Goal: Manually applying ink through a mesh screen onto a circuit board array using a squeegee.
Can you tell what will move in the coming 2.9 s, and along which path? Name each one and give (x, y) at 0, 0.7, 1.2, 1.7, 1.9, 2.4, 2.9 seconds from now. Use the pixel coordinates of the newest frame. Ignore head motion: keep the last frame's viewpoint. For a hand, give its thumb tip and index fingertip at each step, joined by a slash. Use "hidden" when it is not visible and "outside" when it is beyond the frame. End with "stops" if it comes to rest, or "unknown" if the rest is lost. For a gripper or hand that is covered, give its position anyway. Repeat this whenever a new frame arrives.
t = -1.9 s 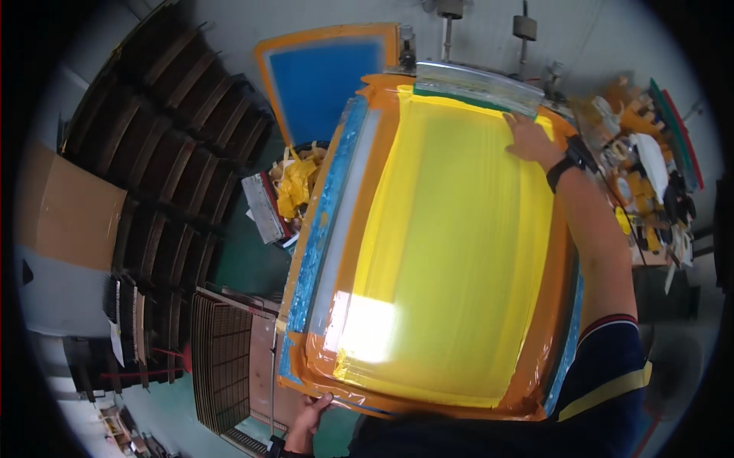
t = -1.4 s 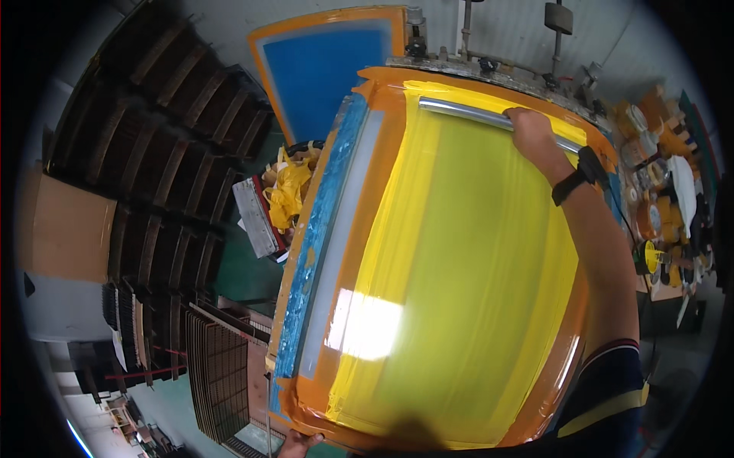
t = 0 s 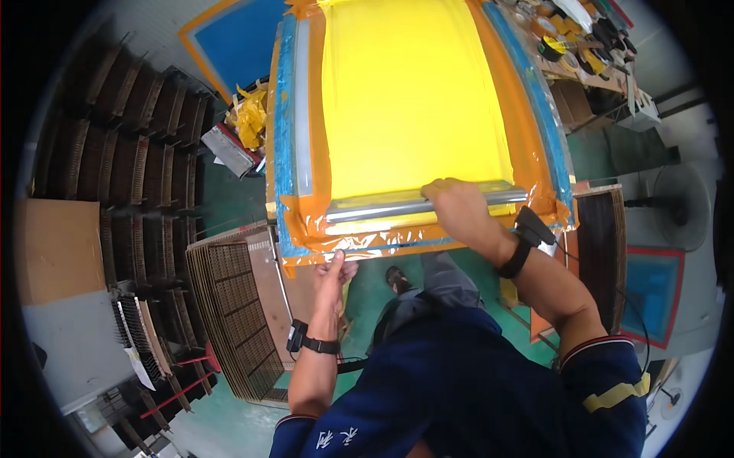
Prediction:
orange-framed mesh printing screen: (413, 92) (409, 107) stops
metal-handled squeegee with green blade: (427, 203) (438, 233) (445, 187) (421, 72) (408, 38) outside outside
left hand: (341, 254)/(345, 260) (347, 241)/(358, 225) (342, 205)/(357, 188) (338, 101)/(354, 93) (336, 68)/(352, 59) (336, 11)/(342, 3) (285, 72)/(280, 56)
right hand: (440, 205)/(433, 200) (518, 223)/(515, 223) (510, 202)/(508, 190) (500, 107)/(496, 105) (491, 70)/(486, 67) (460, 1)/outside outside

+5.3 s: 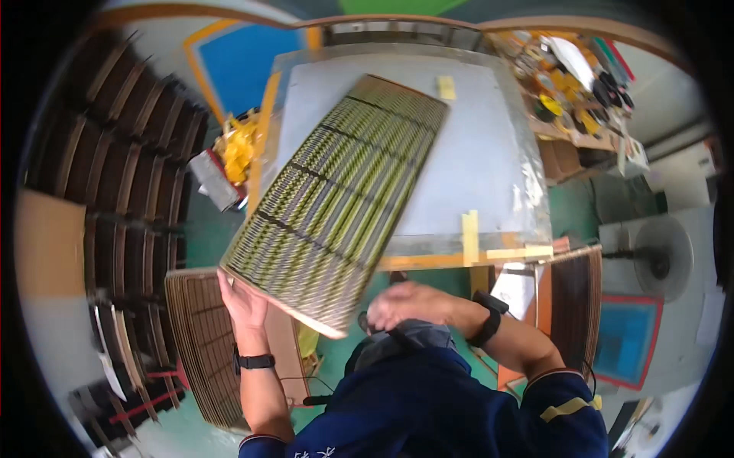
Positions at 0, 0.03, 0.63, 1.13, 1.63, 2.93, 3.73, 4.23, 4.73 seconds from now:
dark circuit board array panel: (342, 189) (331, 199) (216, 321) (190, 374) (186, 366) (210, 361) (209, 341) stops
left hand: (242, 255)/(263, 240) (228, 271)/(248, 253) (207, 406)/(208, 399) (237, 434)/(230, 442) (224, 446)/(226, 444) (226, 421)/(235, 430) (259, 347)/(259, 338) (365, 331)/(365, 320) (502, 326)/(502, 316)
right hand: (415, 276)/(407, 282) (400, 293)/(396, 297) (276, 134)/(274, 131) (188, 266)/(167, 253) (193, 270)/(170, 263) (211, 255)/(201, 246) (317, 303)/(306, 291) (563, 336)/(580, 327) (589, 345)/(588, 345)

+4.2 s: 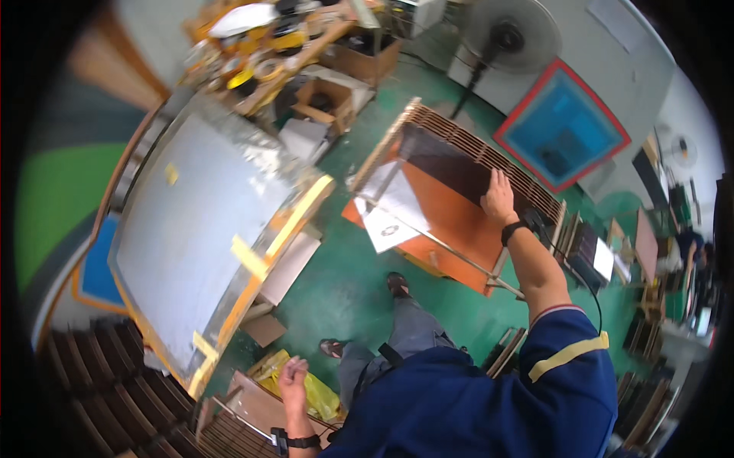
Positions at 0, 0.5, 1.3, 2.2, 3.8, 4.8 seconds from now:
orange-framed mesh printing screen: (57, 206) (57, 206) (57, 206) hidden hidden (75, 228)
dark circuit board array panel: (464, 172) (477, 169) (247, 251) (191, 240) (177, 245) (148, 288)
left hand: (299, 367)/(295, 359) (376, 268)/(373, 257) (221, 294)/(217, 273) (251, 340)/(231, 329) (249, 344)/(229, 331) (228, 391)/(206, 381)
right hand: (484, 195)/(491, 171) (514, 176)/(514, 177) (326, 211)/(328, 226) (221, 215)/(225, 220) (233, 246)/(219, 208) unknown

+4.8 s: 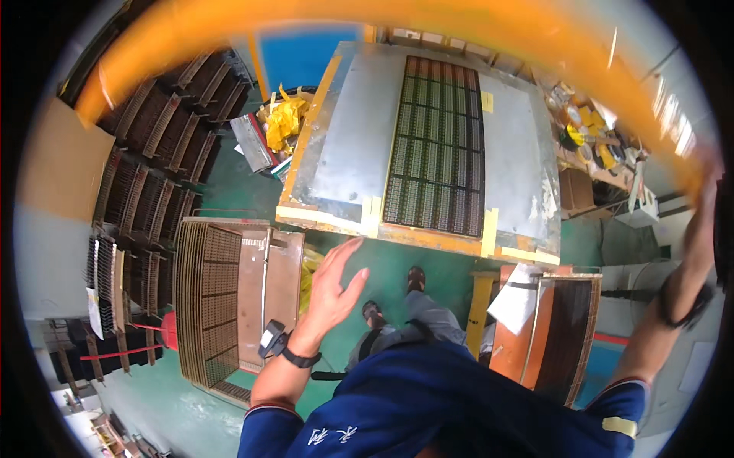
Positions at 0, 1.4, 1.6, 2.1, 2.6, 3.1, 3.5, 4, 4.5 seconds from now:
orange-framed mesh printing screen: (424, 11) (423, 142) (424, 146) (429, 147) (430, 144) (433, 156) stops
metal-handled squeegee with green blade: hidden (449, 47) (452, 46) (443, 110) (425, 245) (422, 274) (425, 268) (431, 227) (440, 130)
left hand: (363, 274)/(356, 244) (341, 306)/(331, 296) (342, 308)/(332, 296) (344, 297)/(341, 291) (349, 277)/(351, 283) (350, 258)/(362, 243) (345, 256)/(359, 246) (354, 211)/(369, 199) (373, 114)/(383, 112)
right hand: (705, 155)/(693, 132) (484, 59)/(481, 52) (486, 56)/(484, 49) (488, 125)/(479, 120) (465, 253)/(456, 245) (491, 275)/(487, 269) (498, 284)/(496, 279) (501, 248)/(498, 233) (507, 153)/(503, 151)

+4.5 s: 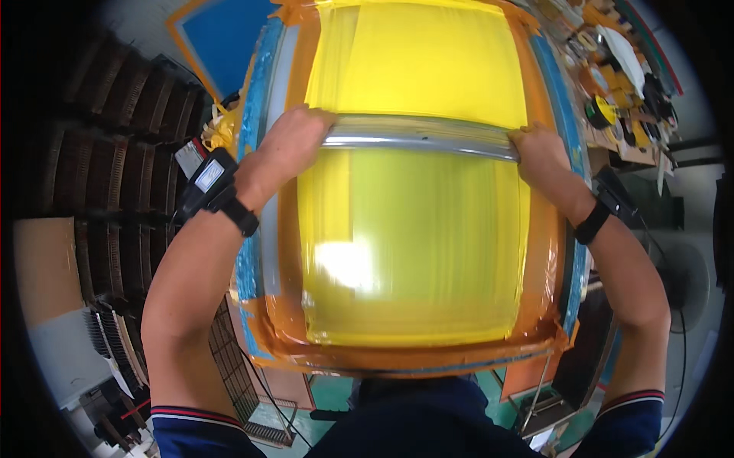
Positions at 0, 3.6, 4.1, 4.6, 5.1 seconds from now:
orange-framed mesh printing screen: (415, 166) hidden hidden outside outside
left hand: (315, 132)/(330, 123) (304, 399)/(298, 387) (306, 393)/(301, 381) (309, 353)/(309, 331) (325, 232)/(328, 221)

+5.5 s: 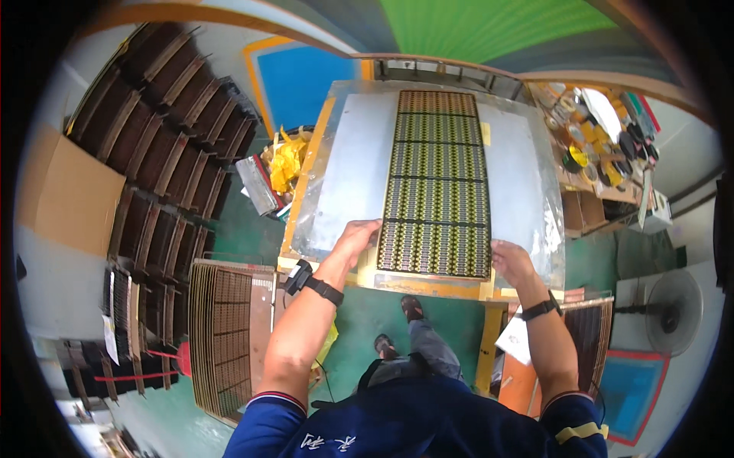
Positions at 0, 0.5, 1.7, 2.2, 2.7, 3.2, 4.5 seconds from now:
dark circuit board array panel: (436, 177) (357, 247) (273, 442) (267, 444) outside outside outside
left hand: (376, 221)/(381, 226) (241, 294)/(257, 283) outside outside unknown
right hand: (491, 242)/(486, 246) (470, 166)/(470, 168) (180, 296)/(192, 294) (181, 289)/(196, 293) (103, 298)/(109, 316) (95, 345)/(103, 358) (94, 338)/(102, 358)

